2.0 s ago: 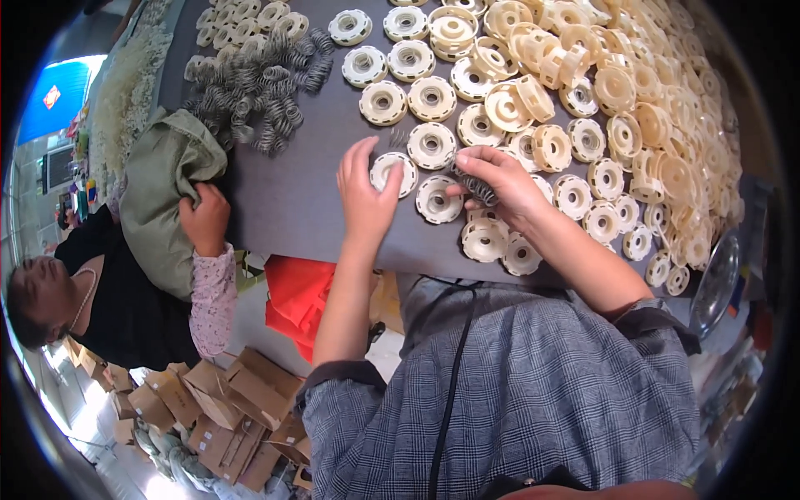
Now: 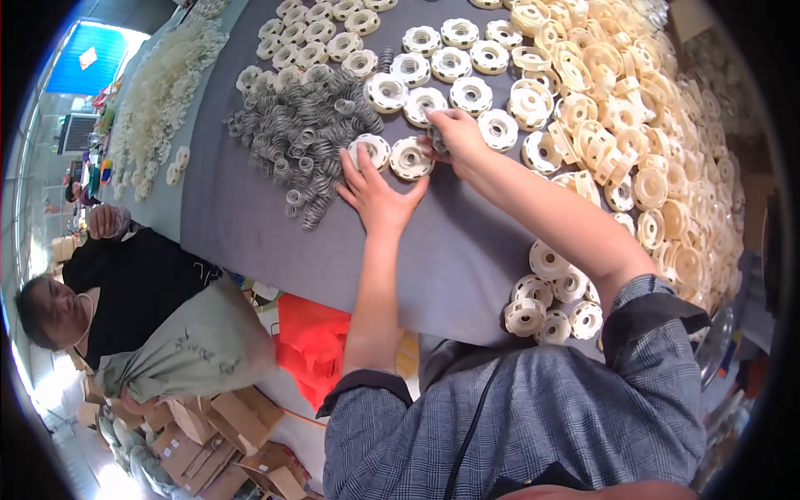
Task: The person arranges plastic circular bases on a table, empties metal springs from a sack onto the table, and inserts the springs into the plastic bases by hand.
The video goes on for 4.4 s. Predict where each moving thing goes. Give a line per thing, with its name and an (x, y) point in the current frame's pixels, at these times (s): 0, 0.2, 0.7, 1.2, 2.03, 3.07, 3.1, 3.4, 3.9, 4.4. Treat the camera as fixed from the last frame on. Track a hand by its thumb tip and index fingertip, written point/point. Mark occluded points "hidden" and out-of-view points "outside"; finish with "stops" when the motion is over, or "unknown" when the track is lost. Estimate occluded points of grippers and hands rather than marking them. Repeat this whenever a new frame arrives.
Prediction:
bunch of metal springs: (439, 137) (440, 140) (541, 221) (557, 236) (603, 301) (537, 269) (537, 269) (551, 261) (610, 239) (580, 248)
white plastic circular base: hidden hidden hidden hidden (492, 295) (397, 270) (399, 276) (404, 274) (413, 270) (413, 270)
white plastic circular base: (369, 152) (370, 150) (382, 209) stops
white plastic circular base: (410, 159) (411, 155) (425, 220) stops
white plastic circular base: (385, 92) (385, 92) (377, 88) (392, 163) (417, 224) hidden hidden hidden hidden hidden
left hand: (425, 181)/(358, 146) (423, 182)/(360, 145) (382, 105)/(363, 71) (400, 182)/(367, 153) (552, 331)/(571, 305) (411, 266)/(382, 241) (411, 273)/(383, 248) (455, 243)/(434, 209) (513, 230)/(523, 201) (530, 289)/(552, 277)
right hand: (427, 112)/(434, 119) (430, 112)/(435, 119) (544, 191)/(534, 194) (563, 209)/(550, 210) (599, 303)/(608, 292) (528, 267)/(528, 259) (525, 269)/(526, 260) (548, 257)/(541, 243) (597, 240)/(600, 221) (574, 253)/(577, 213)

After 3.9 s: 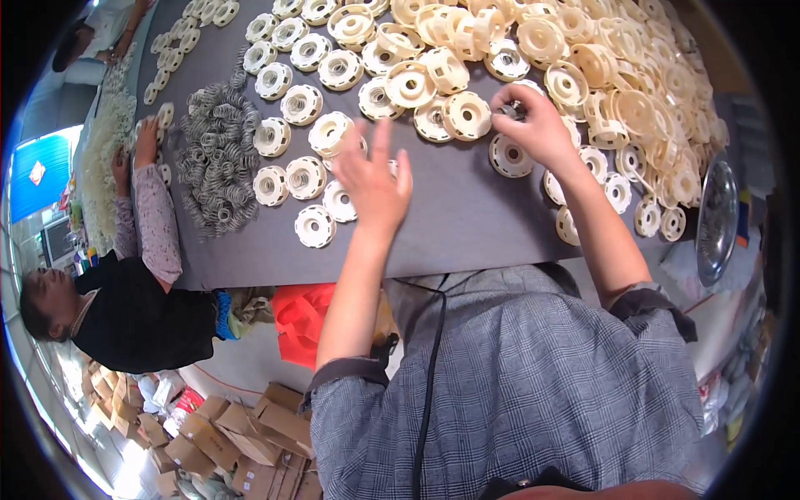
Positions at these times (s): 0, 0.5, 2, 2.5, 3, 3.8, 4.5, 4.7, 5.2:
bunch of metal springs: (510, 112) (482, 137) (513, 110) hidden hidden hidden (486, 176) (467, 219) (405, 159)
white plastic circular base: (315, 226) (315, 226) (315, 226) (315, 226) (315, 226) (287, 233) (266, 238) stops
white plastic circular base: (387, 186) (387, 186) (387, 186) (387, 186) (387, 186) (387, 186) (387, 186) (387, 186) (325, 145)
white plastic circular base: hidden (435, 165) (370, 142) stops
white plastic circular base: hidden hidden hidden hidden hidden (463, 167) (463, 167) (463, 167) (439, 123)
left hand: (391, 150)/(379, 118) (440, 200)/(457, 178) (470, 116)/(469, 108) (448, 171)/(421, 130) (438, 175)/(440, 136) (363, 154)/(332, 116) (320, 237)/(265, 230) (413, 225)/(357, 188) (389, 164)/(349, 120)
right hand: (491, 120)/(490, 99) (478, 145)/(458, 103) (500, 121)/(497, 97) (469, 144)/(436, 110) (487, 128)/(472, 103) (480, 188)/(482, 178) (476, 192)/(483, 175) (462, 233)/(459, 215) (397, 170)/(398, 157)

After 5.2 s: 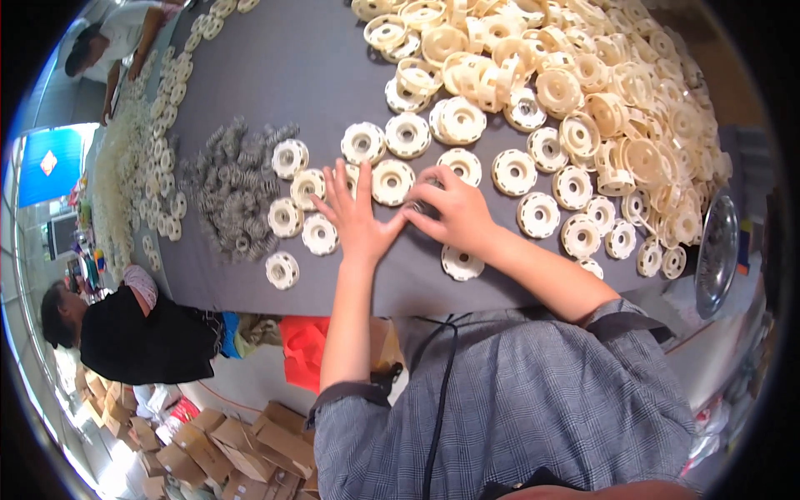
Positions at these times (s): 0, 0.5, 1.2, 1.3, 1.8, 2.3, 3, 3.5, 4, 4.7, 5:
bunch of metal springs: (425, 204) (463, 216) (454, 215) (454, 216) (458, 217) (463, 200) stops
white plastic circular base: (346, 185) (347, 207) stops
white plastic circular base: (459, 169) (439, 175) stops
white plastic circular base: hidden hidden (379, 35) (379, 35) (345, 64) (283, 63) stops
white plastic circular base: hidden hidden hidden hidden hidden hidden (374, 71) (409, 73) (408, 86) (392, 83) (385, 95)
white plastic circular base: hidden hidden hidden hidden hidden hidden hidden hidden (429, 51) (444, 68) (427, 82)
left hand: (408, 206)/(371, 160) (390, 99)/(382, 79) (347, 126)/(339, 88) (346, 110)/(336, 72) (352, 59)/(338, 42) (422, 113)/(415, 54) (363, 99)/(361, 55) (426, 111)/(399, 68) (404, 117)/(404, 83) (438, 135)/(425, 103) (479, 184)/(480, 158)
right hand: (417, 215)/(419, 202) (450, 229)/(453, 213) (441, 221)/(440, 203) (442, 219)/(441, 203) (444, 217)/(443, 202) (487, 123)/(488, 73) (448, 104)/(417, 66) (456, 80)/(458, 48) (447, 140)/(441, 80) (442, 69)/(466, 71) (447, 71)/(450, 53)

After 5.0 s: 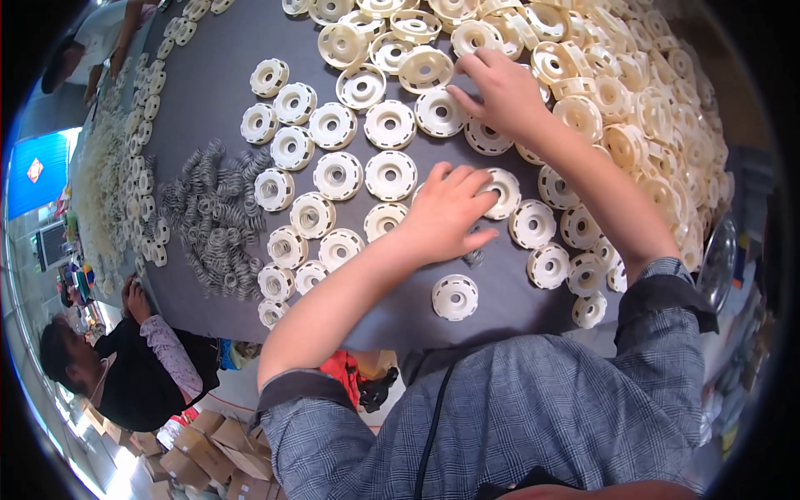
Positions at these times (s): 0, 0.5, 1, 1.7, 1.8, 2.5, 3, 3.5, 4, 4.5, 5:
white plastic circular base: (341, 45) (341, 45) (341, 45) (303, 50) (294, 51) (289, 39) (289, 39) (289, 39) (289, 39) hidden hidden
left hand: (485, 222)/(488, 196) (381, 118)/(369, 95) (378, 79)/(365, 84) (320, 47)/(287, 45) (304, 38)/(291, 50) (335, 87)/(328, 64) (310, 59)/(309, 54) (339, 68)/(339, 50) (343, 39)/(344, 25) (325, 18)/(310, 7) (321, 50)/(297, 15)
right hand: (454, 90)/(458, 68) (406, 100)/(420, 81) (428, 63)/(445, 46) (394, 78)/(395, 63) (405, 80)/(397, 65) (401, 34)/(393, 37) (426, 24)/(410, 6) (410, 29)/(413, 15) (370, 58)/(372, 35) (387, 8)/(398, 0) (358, 39)/(333, 15)

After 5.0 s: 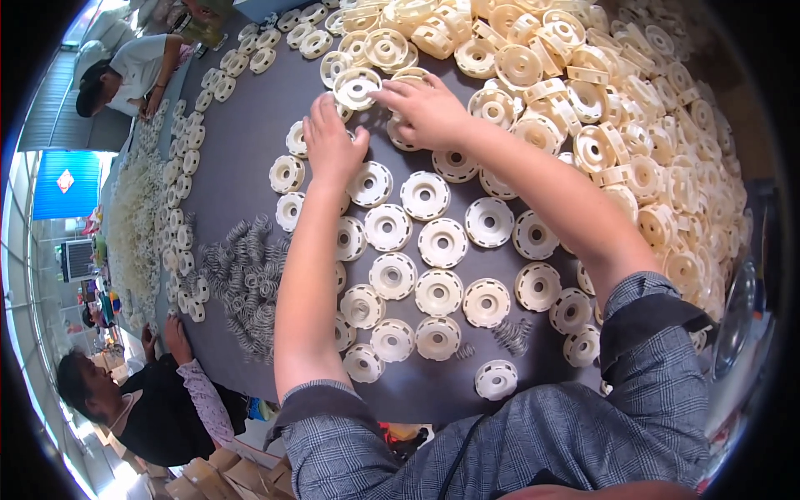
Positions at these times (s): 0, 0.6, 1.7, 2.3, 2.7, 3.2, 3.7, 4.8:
bunch of metal springs: (511, 336) (511, 336) (511, 336) (514, 332) (514, 336) (522, 332) (510, 353) (536, 350)
metal coil spring: (465, 352) (465, 352) (465, 352) (444, 345) (431, 339) stops
left hand: (367, 129)/(341, 90) (355, 87)/(356, 82) (351, 274)/(343, 250) (464, 361)/(472, 346) (439, 347)/(430, 336) (504, 335)/(509, 317) (504, 370)/(499, 356) (494, 387)/(495, 376)
right hand: (404, 121)/(379, 93) (448, 71)/(449, 58) (507, 314)/(481, 271) (521, 357)/(511, 330) (516, 359)/(507, 341) (549, 357)/(541, 331) (521, 365)/(515, 342) (537, 345)/(527, 336)

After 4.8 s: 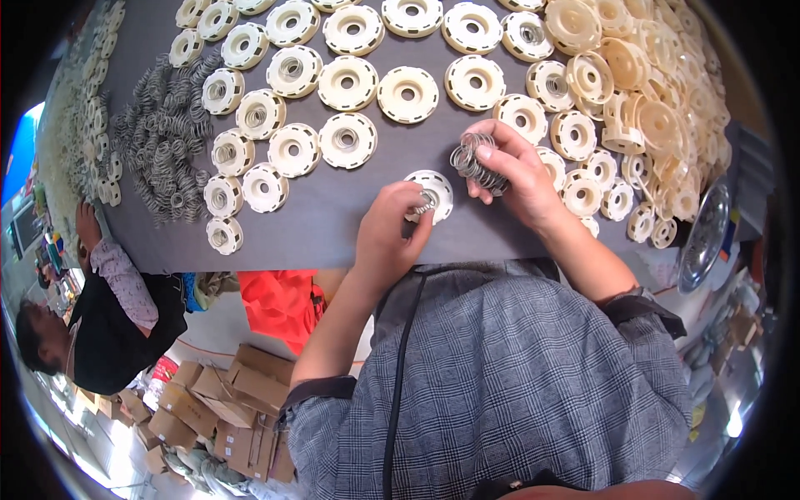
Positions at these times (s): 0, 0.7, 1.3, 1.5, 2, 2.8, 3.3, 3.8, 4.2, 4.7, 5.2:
bunch of metal springs: (479, 164) (462, 180) (429, 182) (413, 183) (425, 160) (409, 180) (425, 225) (406, 183) (431, 205) (456, 139) (403, 176)
left hand: (427, 216)/(427, 196) (421, 211)/(418, 189) (414, 194)/(403, 164) (395, 185)/(385, 158) (302, 162)/(279, 152) (383, 204)/(364, 204) (425, 248)/(398, 217) (349, 158)/(371, 165) (444, 218)/(406, 187) (334, 170)/(375, 202) (389, 193)/(369, 183)
right hand: (479, 148)/(466, 141) (457, 172)/(448, 161) (430, 197)/(423, 163) (422, 192)/(412, 164) (413, 172)/(407, 145) (404, 185)/(388, 172) (408, 199)/(401, 232) (421, 189)/(405, 153) (433, 203)/(427, 202) (446, 111)/(440, 113) (393, 172)/(398, 177)

